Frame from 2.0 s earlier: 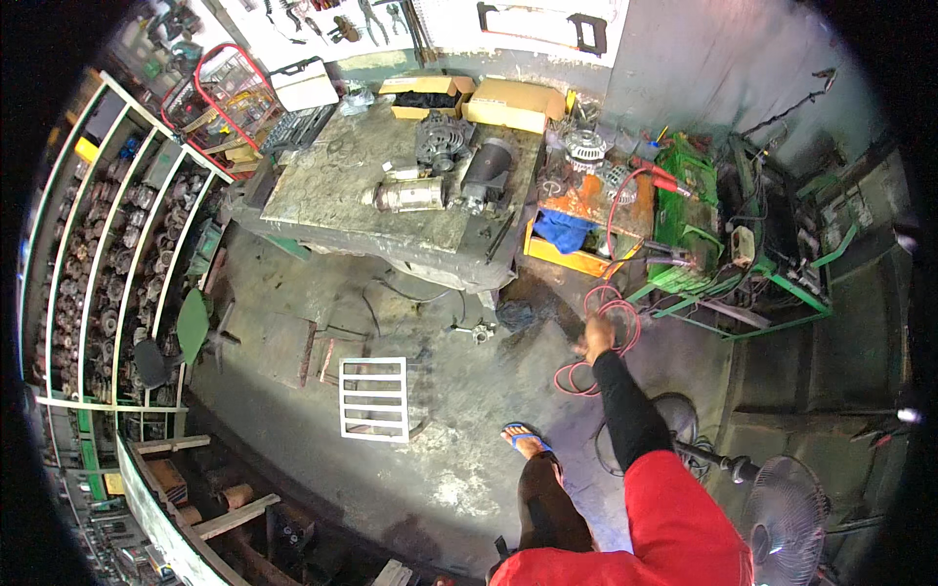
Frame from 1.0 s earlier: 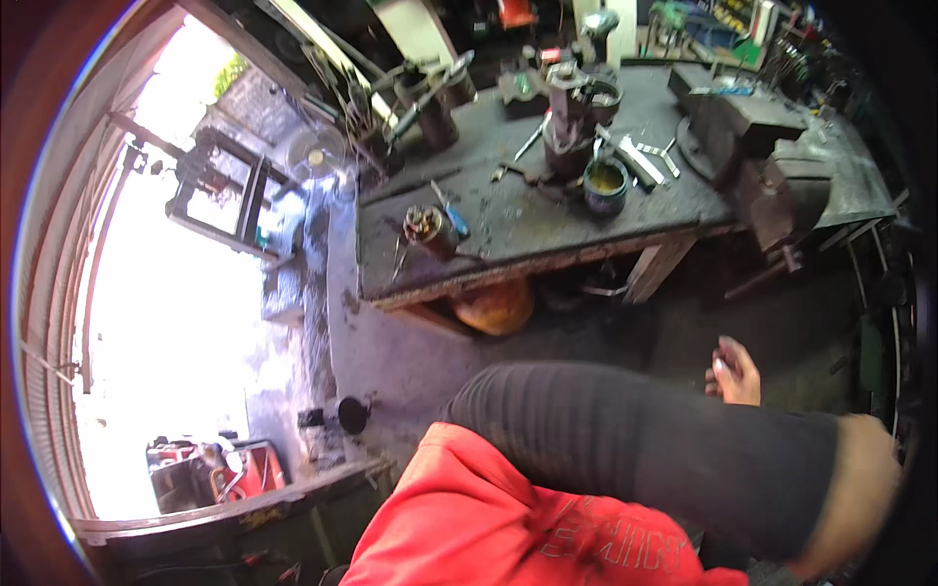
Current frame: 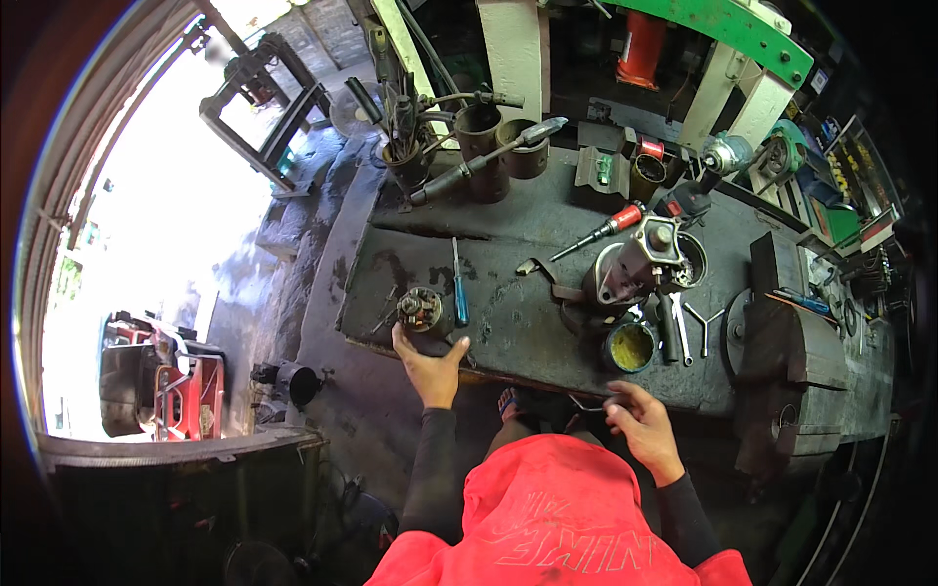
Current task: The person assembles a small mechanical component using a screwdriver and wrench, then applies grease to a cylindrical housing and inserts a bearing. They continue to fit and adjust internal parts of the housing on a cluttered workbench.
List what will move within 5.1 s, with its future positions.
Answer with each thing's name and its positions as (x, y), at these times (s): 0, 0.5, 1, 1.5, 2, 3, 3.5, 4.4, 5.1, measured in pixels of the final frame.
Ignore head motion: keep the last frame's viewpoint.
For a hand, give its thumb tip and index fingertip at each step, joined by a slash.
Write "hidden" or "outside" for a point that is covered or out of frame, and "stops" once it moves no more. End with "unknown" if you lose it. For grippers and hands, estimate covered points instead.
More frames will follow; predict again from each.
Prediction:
dark cylindrical motor body with cable: (424, 312) (418, 320) (718, 303) (767, 352) (715, 383) (697, 346) (711, 344) (680, 327) (653, 316)
left hand: (458, 336)/(404, 323) (437, 333)/(413, 295) (771, 345)/(723, 276) (653, 270)/(631, 214) (614, 283)/(672, 203) (677, 350)/(667, 294) (649, 316)/(674, 308) (609, 325)/(668, 319) (588, 323)/(645, 308)
right hand: (609, 410)/(607, 388) (545, 403)/(564, 351) (681, 388)/(764, 309) (793, 410)/(767, 350) (746, 438)/(719, 381) (745, 386)/(686, 354) (719, 434)/(777, 348) (705, 345)/(687, 284) (677, 330)/(645, 261)

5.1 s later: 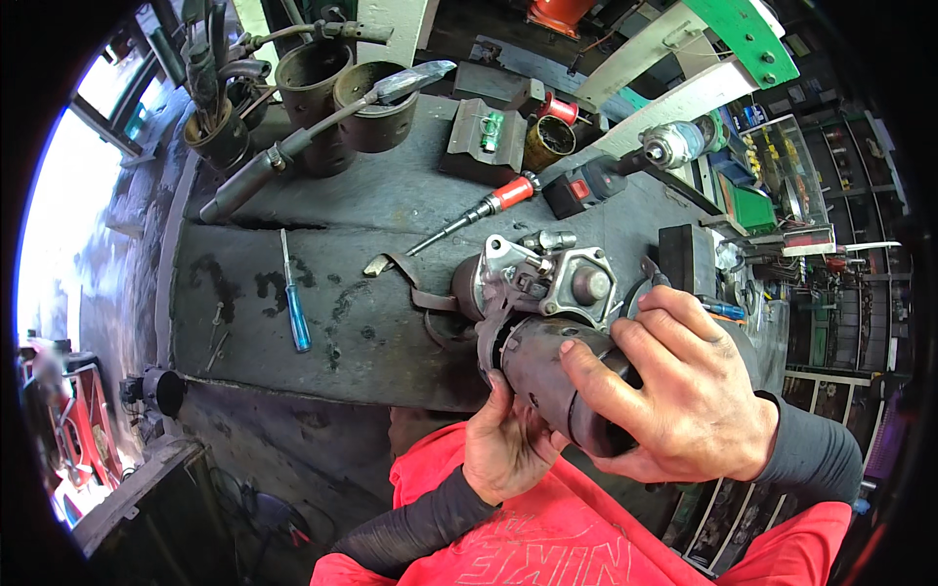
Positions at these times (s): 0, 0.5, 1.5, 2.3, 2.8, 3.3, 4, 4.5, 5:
dark cylindrical motor body with cable: (564, 384) (558, 378) (563, 383) (499, 339) (507, 339) (513, 340) (501, 343) (515, 354) (500, 352)
cast metal starter housing: (535, 290) (535, 290) (535, 290) (514, 287) (499, 282) (507, 276) (510, 279) (508, 269) (502, 275)
left hand: (470, 371)/(546, 351) (478, 376)/(551, 356) (566, 431)/(525, 336) (541, 392)/(486, 253) (562, 352)/(488, 255) (565, 358)/(495, 258) (558, 356)/(472, 265) (557, 395)/(508, 253) (562, 340)/(458, 284)
right hand: (605, 433)/(576, 354) (597, 431)/(569, 338) (591, 431)/(553, 322) (496, 341)/(507, 232) (485, 324)/(495, 236) stops

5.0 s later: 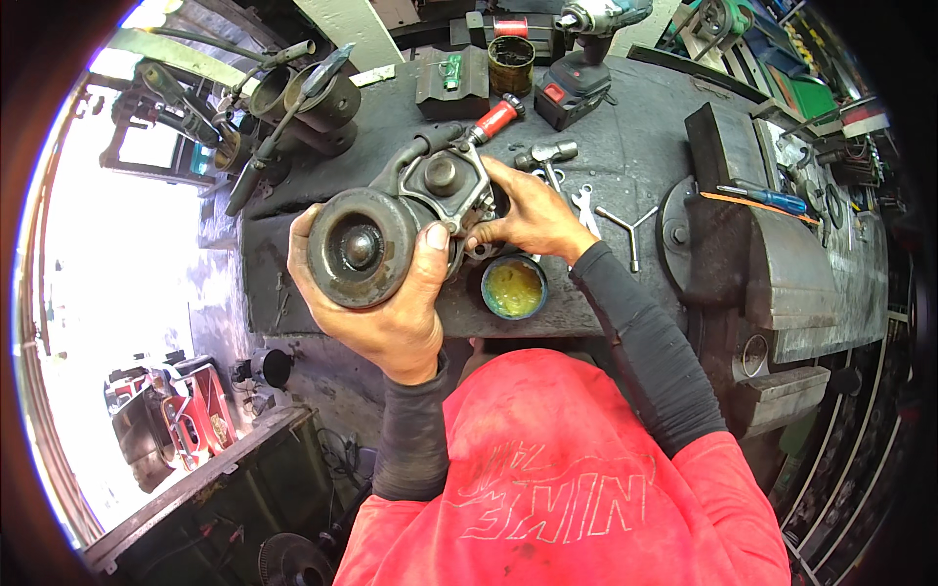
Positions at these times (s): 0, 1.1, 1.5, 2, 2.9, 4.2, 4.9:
dark cylindrical motor body with cable: (366, 246) (255, 312) (247, 306) (250, 291) (353, 247) (303, 273) (356, 250)
cast metal starter housing: (447, 190) (456, 208) stops
left hand: (438, 227)/(323, 202) (230, 367)/(166, 250) (227, 351)/(187, 246) (230, 329)/(200, 228) (337, 257)/(275, 191) (293, 291)/(239, 207) (359, 255)/(284, 195)
right hand: (465, 250)/(465, 159) (496, 314)/(483, 279) (469, 287)/(456, 243) (477, 276)/(452, 235) (543, 312)/(536, 270) (529, 314)/(512, 261) (577, 331)/(570, 287)

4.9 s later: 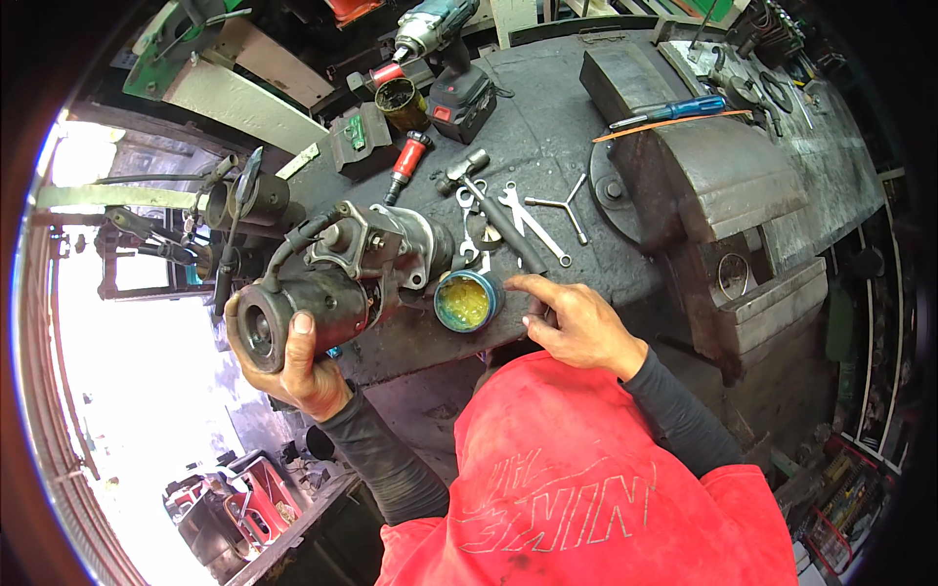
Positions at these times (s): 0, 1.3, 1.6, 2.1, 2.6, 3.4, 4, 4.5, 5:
dark cylindrical motor body with cable: (300, 315) (310, 308) (307, 301) (309, 297) (313, 296) (363, 288) (374, 280) (397, 249) (398, 252)
cast metal starter housing: (381, 252) (381, 252) (381, 252) (381, 239) (386, 232) (388, 236) (396, 229) (404, 200) (407, 203)
left hand: (297, 318)/(239, 290) (348, 293)/(267, 273) (350, 294)/(269, 267) (359, 287)/(275, 261) (362, 293)/(279, 260) outside outside unknown
right hand: (532, 322)/(511, 283) (609, 357)/(607, 346) (623, 381)/(622, 386) (425, 289)/(395, 194) (417, 276)/(399, 220) (423, 284)/(389, 193) (427, 282)/(397, 196) (428, 267)/(420, 233) (425, 268)/(422, 229)

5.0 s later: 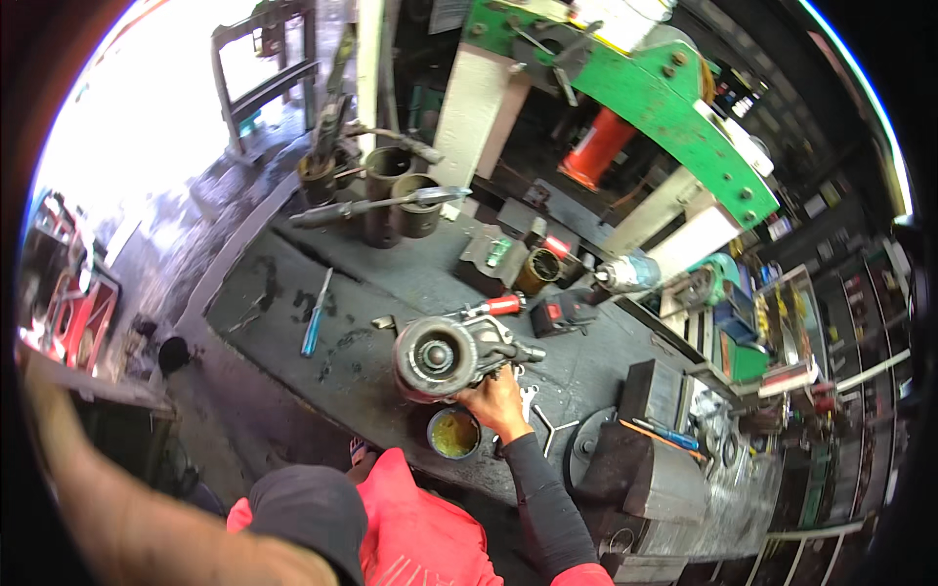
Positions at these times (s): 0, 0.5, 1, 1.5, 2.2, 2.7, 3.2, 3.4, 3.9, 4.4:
dark cylindrical motor body with cable: (434, 359) (415, 361) (474, 334) (464, 348) (434, 359) (427, 381) (417, 393) (412, 399) (424, 364) (410, 355)
cast metal starter housing: (487, 347) (479, 348) (518, 336) (418, 391) (490, 356) (479, 370) (480, 376) (480, 379) (482, 388) (475, 360)
right hand: (441, 389)/(462, 362) (440, 396)/(471, 340) (459, 390)/(477, 353) (457, 395)/(477, 371) (442, 397)/(464, 363) (471, 406)/(506, 350) (357, 318)/(373, 282) (363, 297)/(372, 234) (494, 397)/(520, 347) (447, 402)/(450, 334)

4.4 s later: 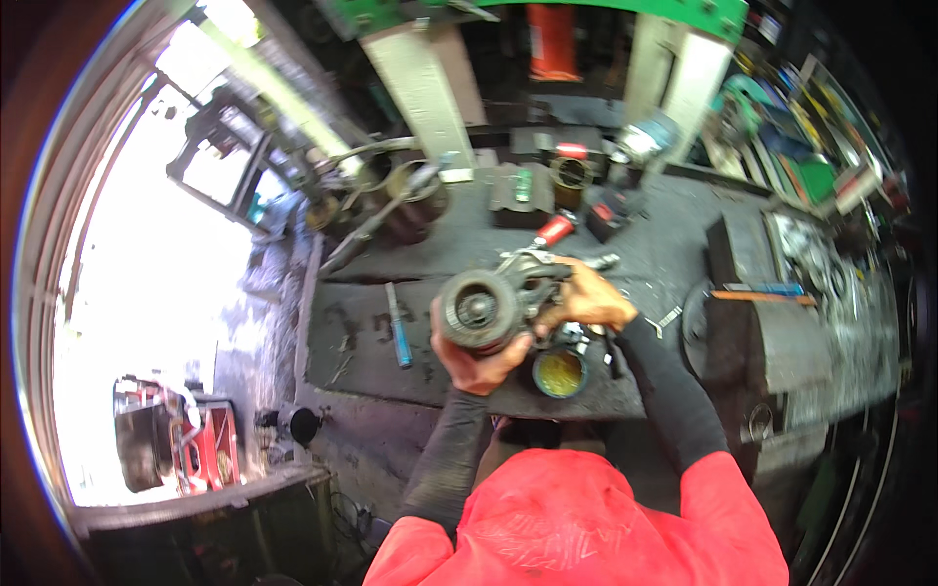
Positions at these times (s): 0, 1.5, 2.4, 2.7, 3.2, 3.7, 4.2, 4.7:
dark cylindrical motor body with cable: (481, 311) (437, 371) hidden hidden hidden hidden hidden hidden
cast metal starter housing: (535, 286) (457, 333) (467, 337) (466, 337) (469, 335) (484, 328) (472, 328) (487, 321)
long thin bolt: (340, 368) (340, 368) (358, 363) (360, 360) (365, 356) (370, 352) (359, 359) (335, 364)
left hand: (522, 337)/(470, 288) (461, 392)/(406, 356) (480, 383)/(423, 349) (477, 385)/(419, 348) (479, 384)/(423, 348) (488, 377)/(443, 343) (479, 378)/(430, 343) (484, 380)/(442, 343)
right hand: (538, 336)/(512, 273) (422, 280)/(466, 306) (341, 398)/(346, 393) (340, 390)/(345, 388) (335, 370)/(334, 364) (357, 329)/(359, 324) (367, 352)/(365, 346) (354, 364)/(353, 350)

